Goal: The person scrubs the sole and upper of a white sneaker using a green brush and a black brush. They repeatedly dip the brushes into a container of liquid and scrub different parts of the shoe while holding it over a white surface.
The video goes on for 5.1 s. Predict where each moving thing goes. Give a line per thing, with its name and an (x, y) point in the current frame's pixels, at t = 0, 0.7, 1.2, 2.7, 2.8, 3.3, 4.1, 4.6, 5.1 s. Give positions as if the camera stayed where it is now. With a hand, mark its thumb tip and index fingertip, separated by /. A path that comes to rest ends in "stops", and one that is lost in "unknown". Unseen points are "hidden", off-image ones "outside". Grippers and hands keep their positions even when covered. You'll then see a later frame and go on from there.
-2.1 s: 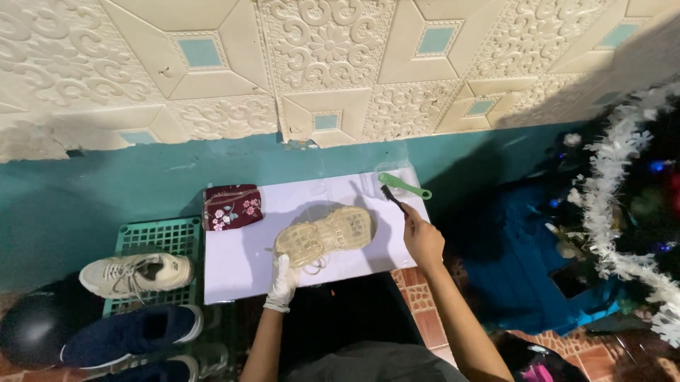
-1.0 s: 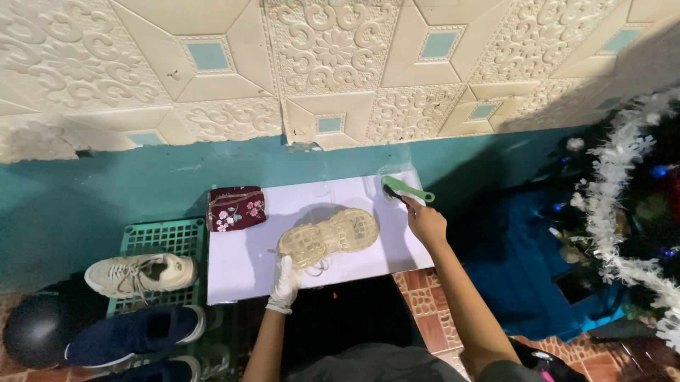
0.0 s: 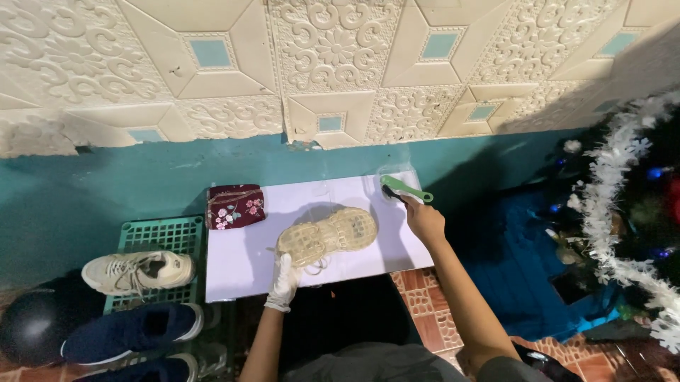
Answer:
black brush: (397, 196) (371, 221) (369, 228) (366, 257) (365, 256) (387, 248) (385, 235) (390, 232) (389, 224)
right hand: (409, 207)/(402, 200) (386, 237)/(377, 224) (385, 250)/(377, 234) (385, 284)/(378, 263) (386, 282)/(380, 263) (398, 271)/(397, 253) (400, 255)/(392, 240) (404, 243)/(396, 230) (400, 234)/(391, 224)

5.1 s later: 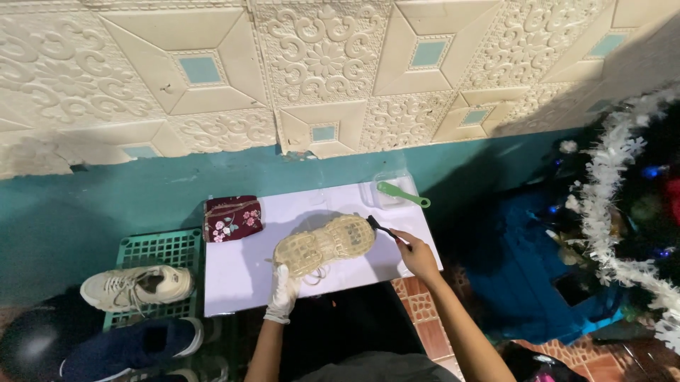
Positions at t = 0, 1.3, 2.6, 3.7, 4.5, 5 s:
off-white sneaker: (324, 244) (323, 246) (336, 265) (340, 265) stops
black brush: (386, 230) (348, 256) (343, 310) (353, 285) (342, 294) (348, 290)
left hand: (279, 254)/(300, 246) (282, 263)/(288, 244) (309, 280)/(297, 252) (303, 267)/(292, 242) (320, 284)/(304, 251) (321, 284)/(303, 252)
right hand: (397, 241)/(388, 230) (368, 282)/(360, 261) (360, 333)/(356, 323) (364, 312)/(359, 300) (357, 319)/(352, 302) (361, 315)/(357, 302)

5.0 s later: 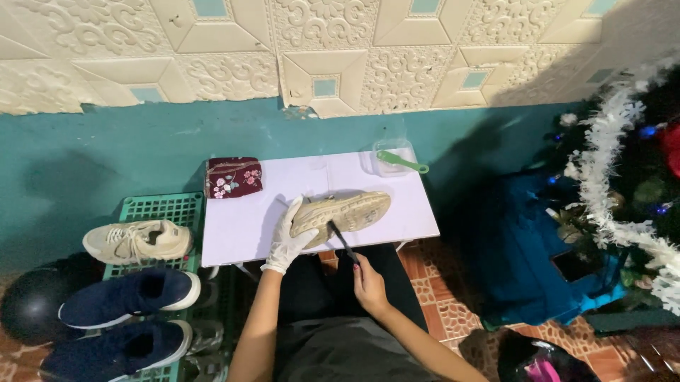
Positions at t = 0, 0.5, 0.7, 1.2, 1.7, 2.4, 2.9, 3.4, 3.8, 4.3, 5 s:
black brush: (343, 242) (348, 240) (348, 240) (348, 240) (348, 222) (338, 230) (341, 239) (340, 241) (340, 236) (344, 231) (346, 229)
right hand: (356, 266)/(352, 255) (358, 265)/(355, 261) (358, 264)/(355, 262) (358, 263)/(354, 261) (367, 246)/(362, 225) (358, 254)/(349, 239) (352, 262)/(348, 271) (347, 261)/(344, 275) (351, 257)/(347, 269) (353, 249)/(348, 261) (357, 249)/(354, 259)

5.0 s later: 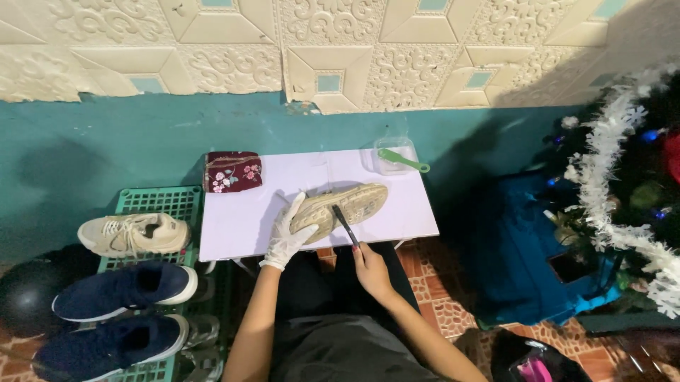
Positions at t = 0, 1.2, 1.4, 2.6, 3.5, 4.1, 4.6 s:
off-white sneaker: (338, 209) (338, 210) (337, 208) (331, 214) stops
black brush: (346, 227) (364, 214) (356, 233) (356, 232) (349, 234) (340, 241) (346, 229)
left hand: (317, 228)/(302, 196) (318, 230)/(303, 197) (318, 228)/(302, 196) (292, 206)/(293, 204) (297, 217)/(303, 207) stops
right hand: (357, 247)/(354, 258) (373, 236)/(370, 244) (366, 252)/(360, 258) (366, 252)/(360, 260) (362, 253)/(360, 268) (353, 259)/(352, 273) (353, 250)/(352, 263)

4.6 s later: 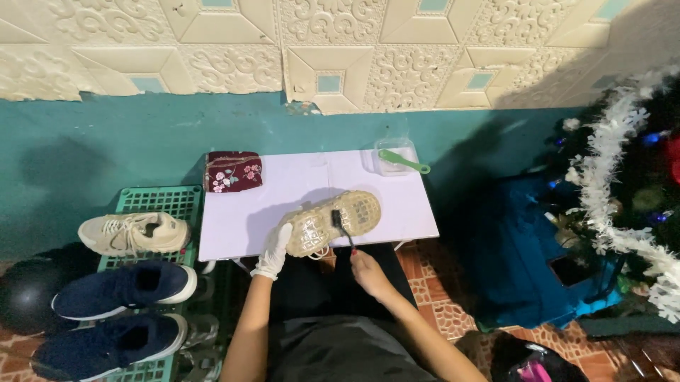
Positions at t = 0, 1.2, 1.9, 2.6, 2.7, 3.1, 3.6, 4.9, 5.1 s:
black brush: (345, 231) (325, 231) (312, 235) (306, 233) (306, 234) (305, 240) (311, 254) (312, 236) (328, 229)
left hand: (296, 220)/(300, 210) (296, 219)/(302, 210) (292, 223)/(301, 209) (297, 224)/(302, 211) (295, 224)/(301, 209) (286, 230)/(286, 218) (298, 217)/(299, 214) (293, 220)/(299, 209) (290, 220)/(295, 211)
right hand: (352, 252)/(350, 266) (338, 249)/(332, 261) (333, 260)/(319, 235) (337, 256)/(321, 239) (337, 256)/(321, 240) (329, 259)/(311, 240) (336, 271)/(322, 259) (339, 258)/(328, 244) (354, 251)/(342, 236)

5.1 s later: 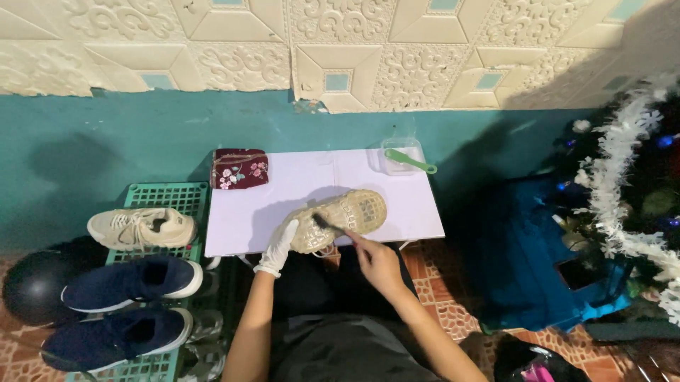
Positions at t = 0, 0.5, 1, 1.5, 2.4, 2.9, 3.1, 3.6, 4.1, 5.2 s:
black brush: (335, 227) (338, 235) (353, 228) (357, 228) (338, 242) (324, 253) (332, 242) (362, 231) (348, 238) (378, 224)
right hand: (360, 250)/(348, 235) (361, 253)/(349, 237) (371, 249)/(361, 232) (372, 246)/(364, 232) (360, 254)/(351, 245) (344, 264)/(334, 253) (353, 259)/(346, 257) (370, 253)/(365, 259) (358, 256)/(355, 261) (388, 243)/(385, 247)

